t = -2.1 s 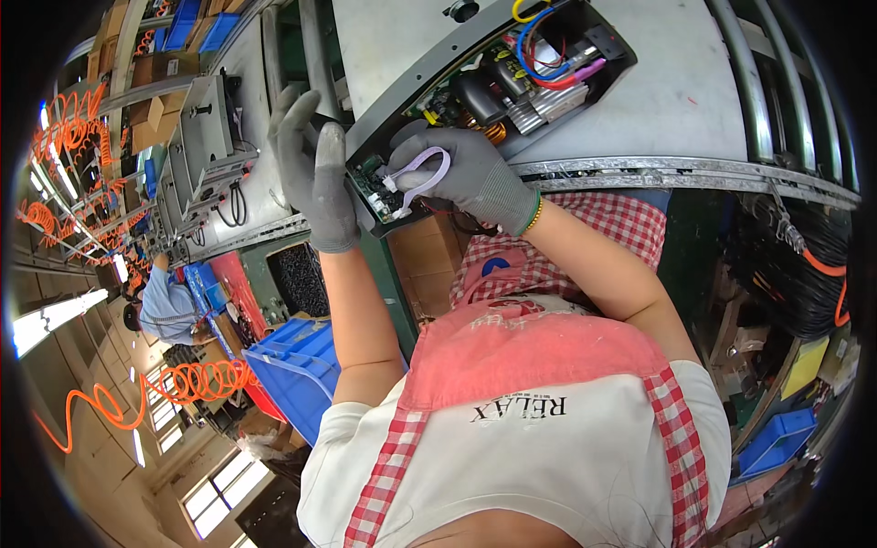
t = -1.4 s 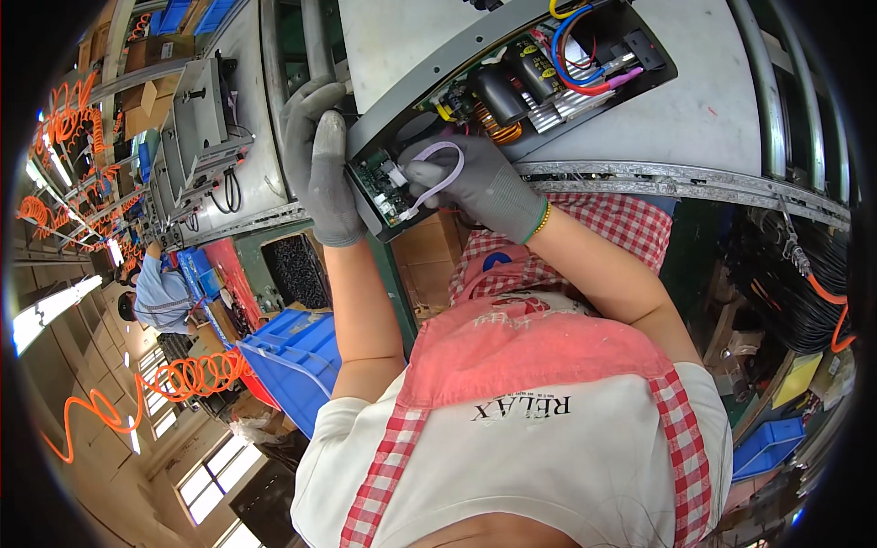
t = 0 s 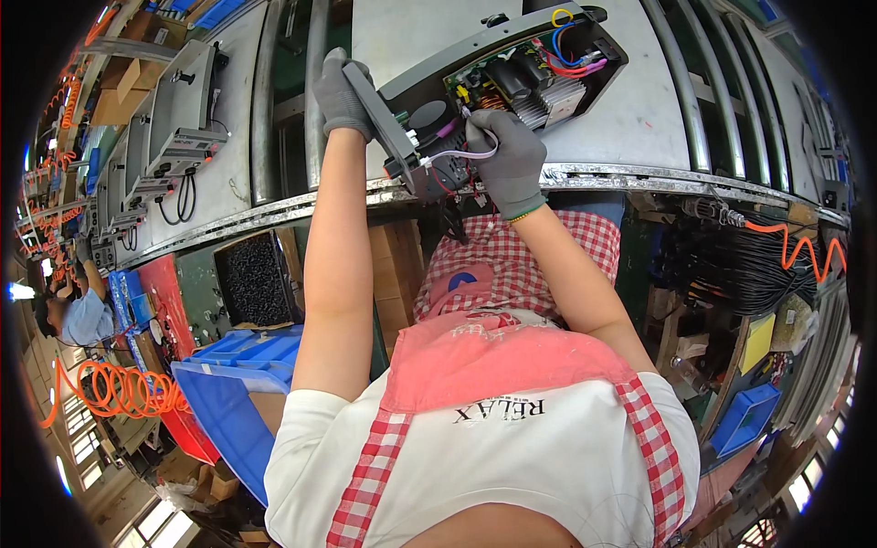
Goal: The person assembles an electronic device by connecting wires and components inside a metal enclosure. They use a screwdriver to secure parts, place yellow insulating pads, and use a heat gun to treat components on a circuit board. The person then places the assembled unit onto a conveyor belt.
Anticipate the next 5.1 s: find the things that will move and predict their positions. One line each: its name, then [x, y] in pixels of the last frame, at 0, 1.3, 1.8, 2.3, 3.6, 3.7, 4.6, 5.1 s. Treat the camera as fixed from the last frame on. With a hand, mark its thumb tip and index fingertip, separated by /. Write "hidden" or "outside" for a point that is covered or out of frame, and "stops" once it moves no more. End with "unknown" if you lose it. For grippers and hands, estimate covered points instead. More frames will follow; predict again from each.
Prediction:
gray metal electronic device enclosure: [486, 96] [493, 87] [486, 86] [487, 90] [475, 84] [471, 84] [456, 105] [459, 101]
pale purple ribbon cable: [460, 155] [461, 151] [458, 148] [458, 145] [473, 136] stops
left hand: [339, 48]/[357, 68] [340, 46]/[361, 64] [341, 50]/[362, 63] [340, 47]/[360, 63] [326, 52]/[341, 64] [324, 53]/[339, 66] [315, 65]/[334, 88] [321, 64]/[335, 86]
right hand: [474, 122]/[477, 118] [470, 118]/[476, 117] [471, 115]/[473, 113] [472, 111]/[473, 106] [462, 176]/[470, 161] [459, 181]/[464, 176] [443, 126]/[432, 119] [422, 123]/[416, 121]

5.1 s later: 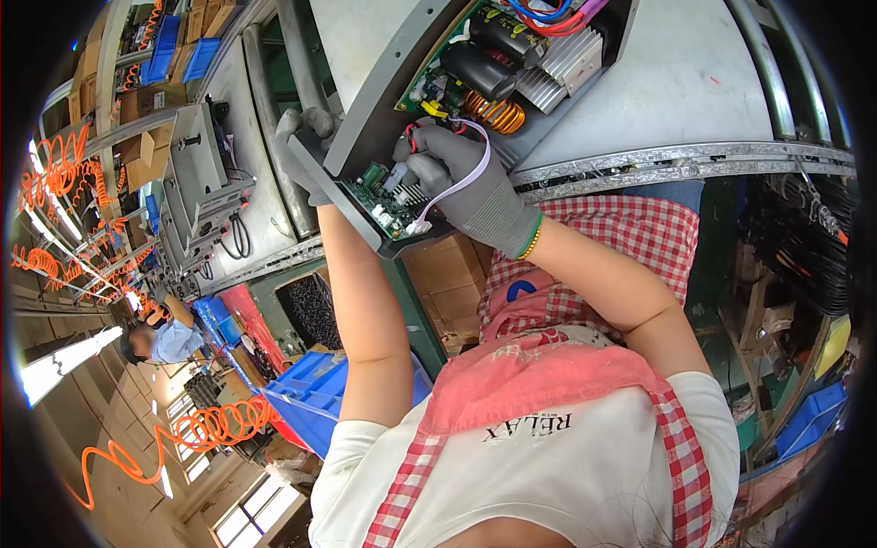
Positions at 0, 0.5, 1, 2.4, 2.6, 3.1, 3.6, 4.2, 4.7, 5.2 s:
gray metal electronic device enclosure: [466, 93] [460, 87] [453, 87] [457, 90] [457, 90] [457, 83] [463, 83] [473, 78] [476, 79] [485, 59]
left hand: [289, 114]/[315, 130] [285, 116]/[309, 138] [295, 118]/[317, 131] [288, 113]/[316, 131] [288, 114]/[318, 130] [286, 115]/[315, 125] [291, 111]/[315, 119] [294, 101]/[313, 112] [300, 95]/[330, 95] [313, 82]/[347, 83]
right hand: [412, 157]/[406, 155] [407, 170]/[400, 162] [396, 174]/[392, 170] [429, 205]/[422, 203] [433, 205]/[421, 207] [435, 203]/[426, 210] [426, 215]/[431, 223] [457, 129]/[477, 127] [457, 110]/[480, 103] [470, 106]/[488, 115]

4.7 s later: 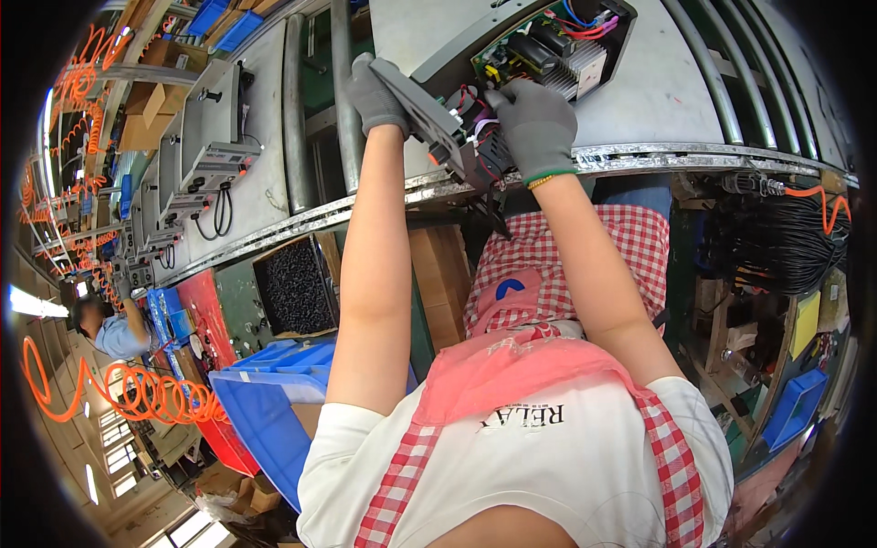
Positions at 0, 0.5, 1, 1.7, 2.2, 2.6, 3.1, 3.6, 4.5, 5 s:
gray metal electronic device enclosure: [507, 79] [511, 72] [510, 75] [509, 72] [505, 72] [502, 73] [504, 69] [503, 68] [497, 64] [491, 71]
left hand: [363, 55]/[387, 64] [369, 55]/[393, 67] [364, 56]/[386, 69] [363, 55]/[383, 65] [359, 56]/[380, 70] [359, 55]/[379, 69] [358, 55]/[381, 70] [356, 55]/[380, 67] [355, 55]/[375, 62] [348, 56]/[369, 68]
right hand: [492, 95]/[507, 97] [516, 80]/[526, 89] [541, 97]/[537, 98] [490, 120]/[472, 123] [469, 102]/[464, 111] [458, 101]/[466, 133] [461, 100]/[467, 136] [454, 101]/[454, 128] [445, 100]/[443, 99] [570, 98]/[562, 110]

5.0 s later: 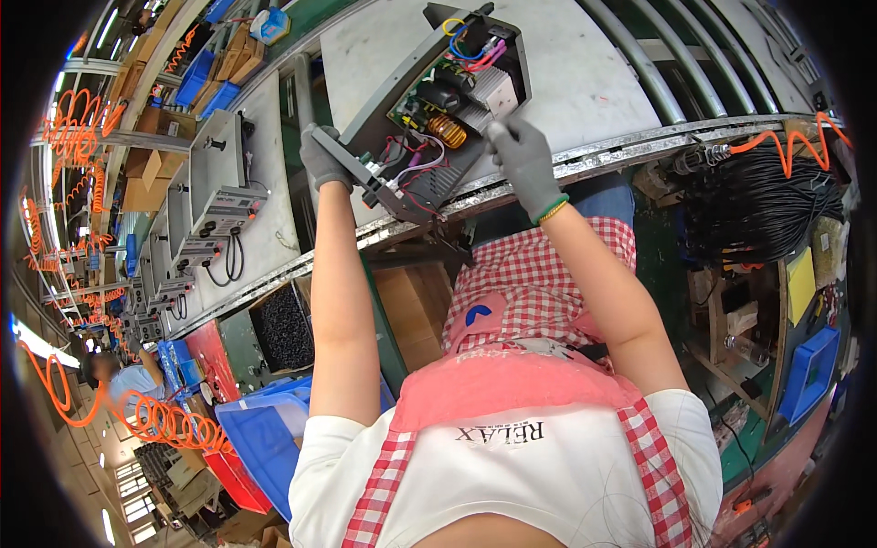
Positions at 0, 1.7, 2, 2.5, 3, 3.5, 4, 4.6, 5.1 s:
gray metal electronic device enclosure: [430, 116] [427, 123] [426, 118] [423, 128] [423, 136] [432, 123] [432, 113] [432, 106] [433, 106]
left hand: [309, 123]/[328, 130] [304, 129]/[320, 134] [299, 127]/[317, 132] [293, 137]/[312, 145] [292, 139]/[313, 151] [310, 127]/[295, 115] [385, 154]/[381, 136] [356, 157]/[357, 133] [318, 114]/[315, 110]
right hand: [488, 125]/[486, 138] [447, 189]/[451, 180] [427, 198]/[427, 185] [397, 177]/[393, 169] [389, 166]/[381, 170] [403, 175]/[385, 153] [413, 171]/[389, 143] [378, 155]/[371, 130] [392, 164]/[384, 159]

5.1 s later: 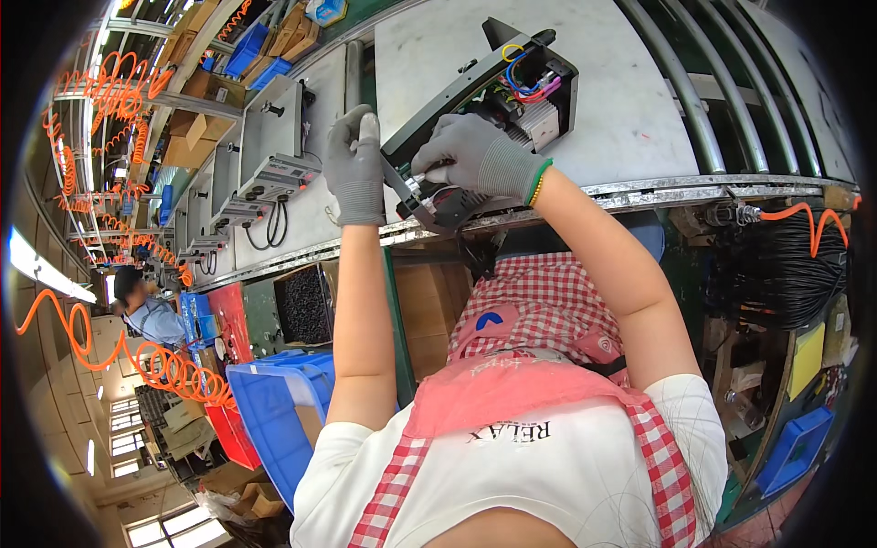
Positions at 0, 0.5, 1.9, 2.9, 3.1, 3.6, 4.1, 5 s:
gray metal electronic device enclosure: [477, 126] [478, 123] [477, 124] [472, 124] [474, 124] [474, 122] [473, 135] [475, 69]
left hand: [367, 118]/[365, 112] [380, 128]/[370, 116] [385, 129]/[384, 119] [385, 128]/[384, 118] [384, 128]/[383, 119] [354, 123]/[376, 123] [357, 134]/[379, 133] [539, 82]/[508, 79]
right hand: [431, 176]/[424, 170] [431, 176]/[421, 171] [414, 194]/[407, 180] [410, 197]/[433, 172] [406, 196]/[429, 174] [412, 209]/[423, 177] [584, 290]/[583, 285] [582, 287]/[582, 280]

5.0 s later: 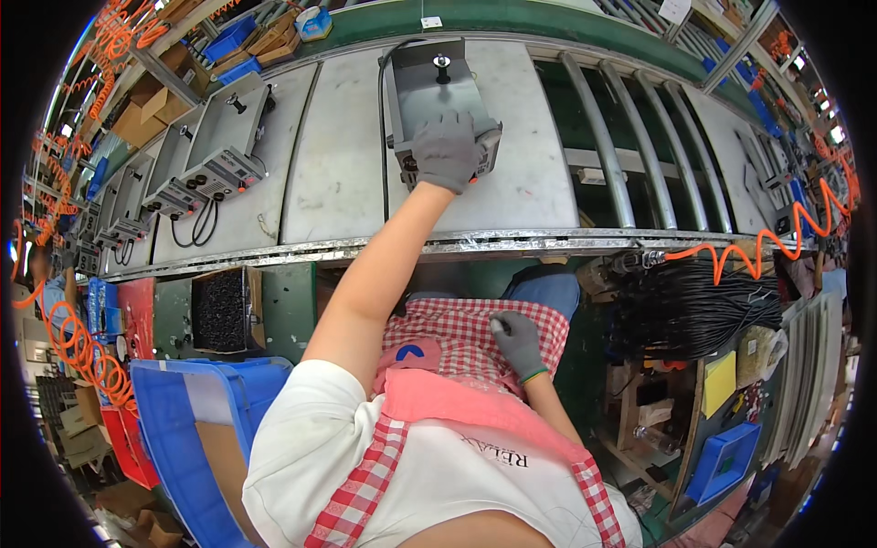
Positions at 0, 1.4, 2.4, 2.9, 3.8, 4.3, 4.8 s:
gray metal electronic device enclosure: [441, 112] [365, 117] [365, 117] [365, 117] hidden hidden hidden
left hand: [490, 135]/[465, 127] [365, 185]/[349, 180] [429, 217]/[423, 199] [389, 200]/[383, 189] [577, 411]/[584, 409] [489, 537]/[489, 541] outside
right hand: [495, 323]/[494, 318] [563, 182]/[572, 165] [535, 209]/[541, 200] [506, 209]/[509, 197] outside [374, 527]/[371, 521] [395, 510]/[396, 503]

